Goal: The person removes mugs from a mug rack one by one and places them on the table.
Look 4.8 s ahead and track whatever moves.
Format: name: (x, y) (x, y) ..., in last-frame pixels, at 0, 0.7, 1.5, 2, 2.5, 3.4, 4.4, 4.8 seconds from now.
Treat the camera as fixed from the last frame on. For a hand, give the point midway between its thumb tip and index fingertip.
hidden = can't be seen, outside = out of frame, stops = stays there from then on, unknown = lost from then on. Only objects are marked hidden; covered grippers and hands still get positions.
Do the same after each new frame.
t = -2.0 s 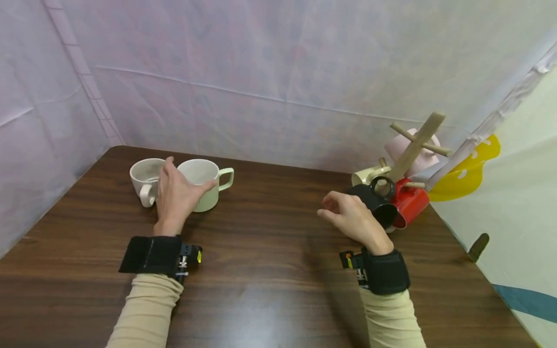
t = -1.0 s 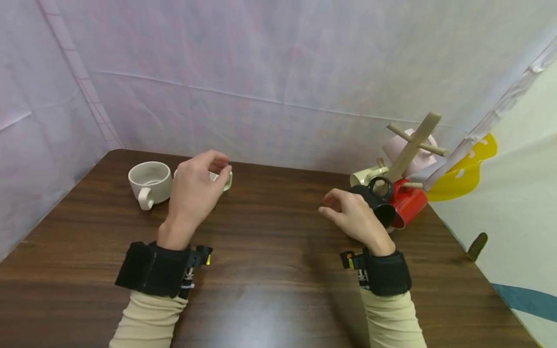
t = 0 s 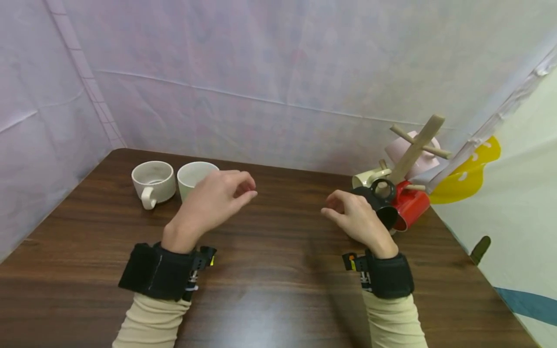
left hand: (253, 193) (249, 206) (266, 211) (290, 230) (324, 265) (338, 288) stops
right hand: (322, 208) (322, 208) (334, 197) (367, 185) (400, 181) (436, 156) (424, 149) (428, 147)

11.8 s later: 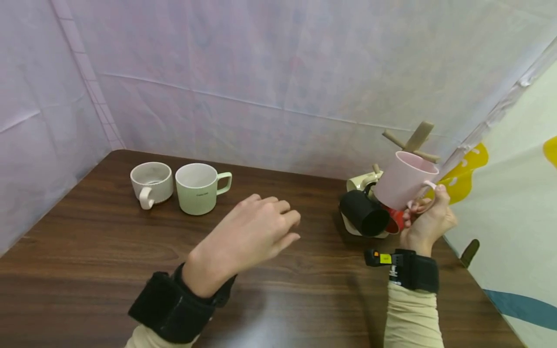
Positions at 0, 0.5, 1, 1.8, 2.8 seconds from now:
pink mug: (405, 181) (398, 176) (386, 174) (372, 171) hidden
left hand: (290, 234) (282, 223) (276, 218) (263, 204) unknown
right hand: (426, 196) (419, 193) (412, 192) (400, 191) unknown

